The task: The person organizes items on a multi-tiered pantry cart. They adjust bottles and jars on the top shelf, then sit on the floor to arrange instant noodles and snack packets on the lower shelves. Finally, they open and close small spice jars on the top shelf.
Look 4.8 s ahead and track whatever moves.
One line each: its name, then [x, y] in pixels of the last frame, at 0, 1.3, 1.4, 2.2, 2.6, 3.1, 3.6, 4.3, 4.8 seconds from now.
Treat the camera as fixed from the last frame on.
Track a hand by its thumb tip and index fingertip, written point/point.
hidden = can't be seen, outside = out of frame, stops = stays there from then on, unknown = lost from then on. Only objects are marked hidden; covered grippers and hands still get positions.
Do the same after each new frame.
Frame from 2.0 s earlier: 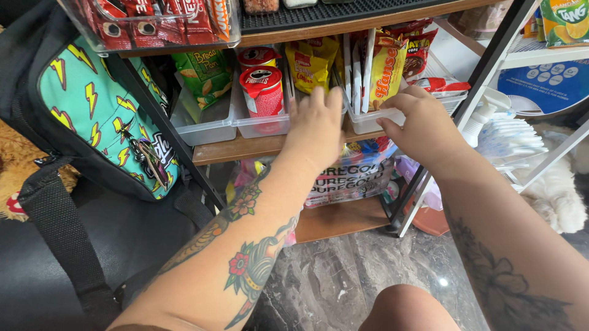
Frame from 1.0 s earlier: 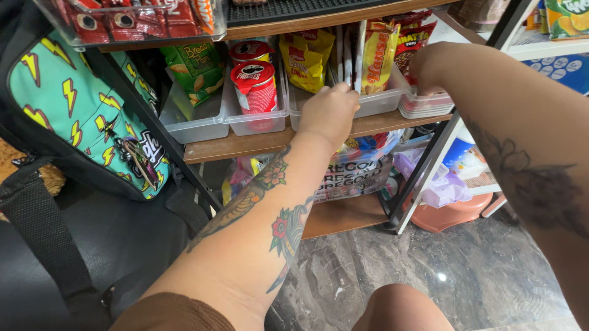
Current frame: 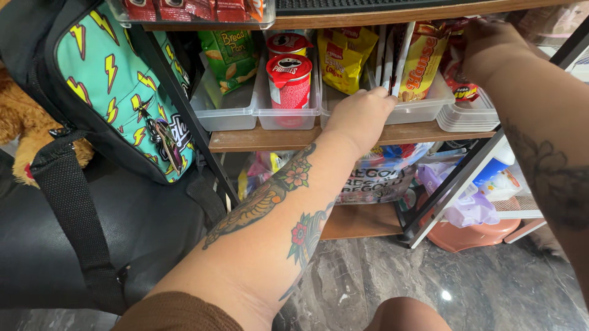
left hand: [376, 111]/[388, 109] [264, 60]/outside [262, 39]/outside outside outside outside unknown
right hand: [466, 60]/[468, 34] [331, 127]/[343, 66] [318, 123]/[331, 55] [213, 123]/[191, 8] unknown

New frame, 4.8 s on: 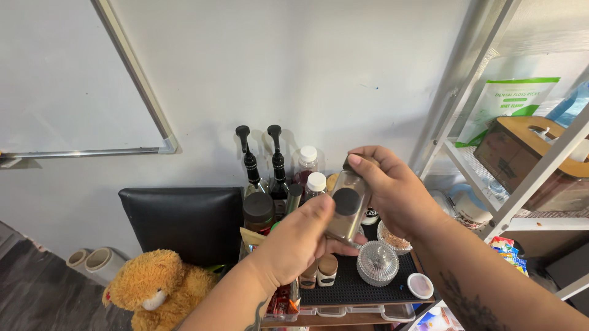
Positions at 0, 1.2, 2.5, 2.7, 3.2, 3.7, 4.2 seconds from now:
glass spice jar of ground pepper: [347, 207] [336, 273] [325, 228] [327, 226] [324, 245] [325, 253] [327, 255]
dark brown spice jar lid: [357, 165] [338, 240] [356, 196] [351, 201] [338, 229] stops
left hand: [328, 193]/[359, 204] [356, 288]/[354, 272] [346, 244]/[331, 207] [345, 248]/[334, 217] [348, 263]/[338, 226] [356, 272]/[344, 227] [356, 274]/[339, 248]
right hand: [358, 158]/[348, 158] [335, 250]/[334, 237] [360, 189]/[347, 183] [342, 217]/[334, 199] [339, 246]/[318, 219] [326, 238]/[336, 225] [330, 234]/[347, 230]

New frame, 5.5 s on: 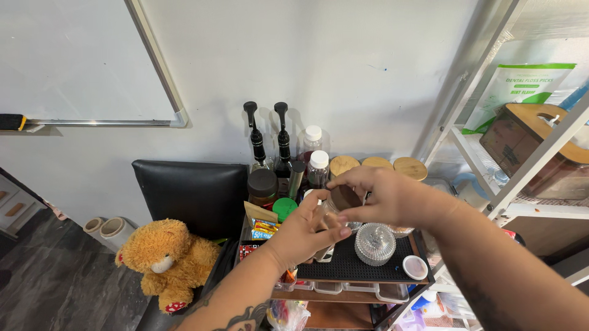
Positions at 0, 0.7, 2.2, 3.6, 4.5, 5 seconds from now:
glass spice jar of ground pepper: [329, 217] [332, 219] [328, 224] [340, 251] [340, 247] [340, 246]
dark brown spice jar lid: [345, 198] [345, 204] hidden [342, 238] hidden hidden
left hand: [349, 231]/[332, 196] [350, 238]/[335, 202] [355, 242]/[350, 219] [302, 272]/[301, 237] stops
right hand: [341, 220]/[336, 188] [332, 228]/[348, 199] [331, 204]/[338, 203] [340, 264]/[337, 240] [338, 255]/[342, 231] [335, 253]/[345, 231]

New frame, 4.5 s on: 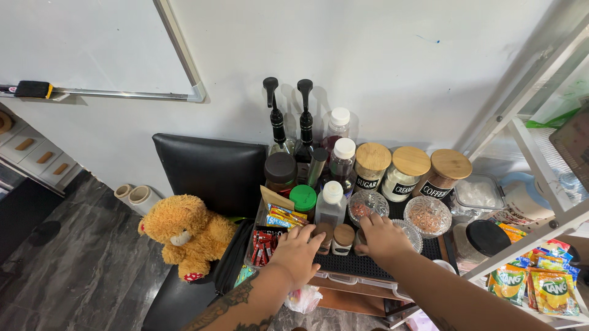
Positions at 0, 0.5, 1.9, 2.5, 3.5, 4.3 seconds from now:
glass spice jar of ground pepper: [361, 244] [361, 243] hidden hidden [364, 262] [364, 262]
glass spice jar of white salt: [341, 245] [341, 245] [348, 240] [351, 263] [342, 224] [344, 228]
brown wooden spice jar lid: [344, 234] [344, 234] [358, 226] [362, 234] [368, 212] [353, 216]
left hand: [316, 268]/[322, 234] [315, 269]/[321, 233] [359, 257]/[347, 223] [364, 270]/[368, 245] [362, 242]/[354, 214] [360, 248]/[353, 214]
right hand: [358, 251]/[365, 227] [355, 249]/[368, 227] [352, 241]/[363, 219] [350, 250]/[351, 233] [379, 240]/[354, 193] [336, 227]/[353, 206]

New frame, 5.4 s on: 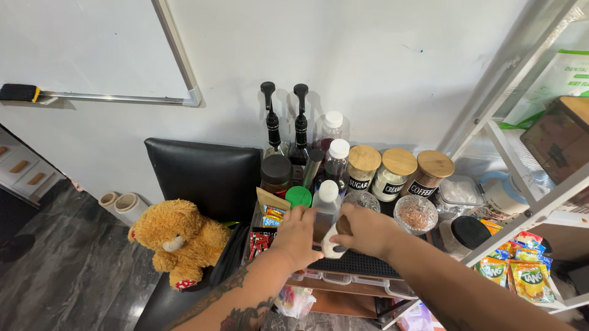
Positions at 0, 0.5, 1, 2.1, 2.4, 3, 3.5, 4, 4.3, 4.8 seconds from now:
glass spice jar of pink salt: hidden [319, 237] [319, 237] [318, 237] [320, 235] [335, 245] [338, 219] [339, 198] [337, 201] [340, 233]
brown wooden spice jar lid: hidden [320, 229] [320, 229] [318, 231] [318, 225] [328, 216] [333, 190] [315, 168] [326, 166] [329, 182]
left hand: [320, 256]/[313, 209] [314, 256]/[319, 222] [316, 243]/[319, 223] [319, 245]/[319, 223] [321, 242]/[322, 214] [337, 219]/[337, 202] [343, 207]/[356, 172] [307, 153]/[325, 146] [324, 171]/[338, 156] [348, 179]/[354, 184]
right hand: [333, 244]/[345, 219] [333, 251]/[337, 227] [331, 246]/[337, 229] [333, 250]/[341, 213] [328, 260]/[344, 203] [324, 245]/[318, 227] [318, 219]/[327, 204] [323, 214]/[329, 196] [321, 215]/[328, 197] [329, 223]/[322, 215]

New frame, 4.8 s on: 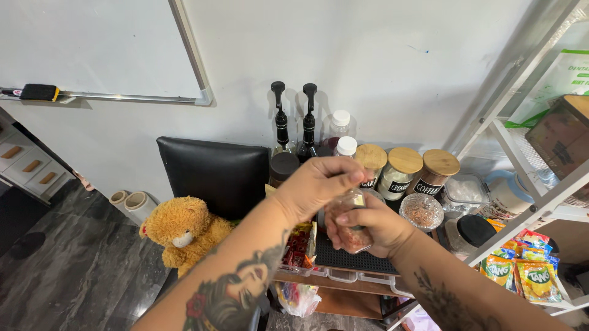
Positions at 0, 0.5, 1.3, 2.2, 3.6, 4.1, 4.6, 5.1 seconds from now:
glass spice jar of pink salt: [352, 225] [352, 221] [331, 234] [321, 237] stops
brown wooden spice jar lid: [342, 175] [347, 181] [331, 223] [320, 228] [328, 227] stops
left hand: [360, 173]/[365, 179] [371, 184]/[364, 185] [275, 211]/[274, 199] [295, 261]/[306, 227] [369, 265]/[383, 259] outside outside outside
right hand: [340, 217]/[333, 210] [336, 219]/[337, 210] [325, 238]/[327, 212] [320, 242]/[319, 216] [382, 276]/[381, 252] outside/[503, 309] outside outside

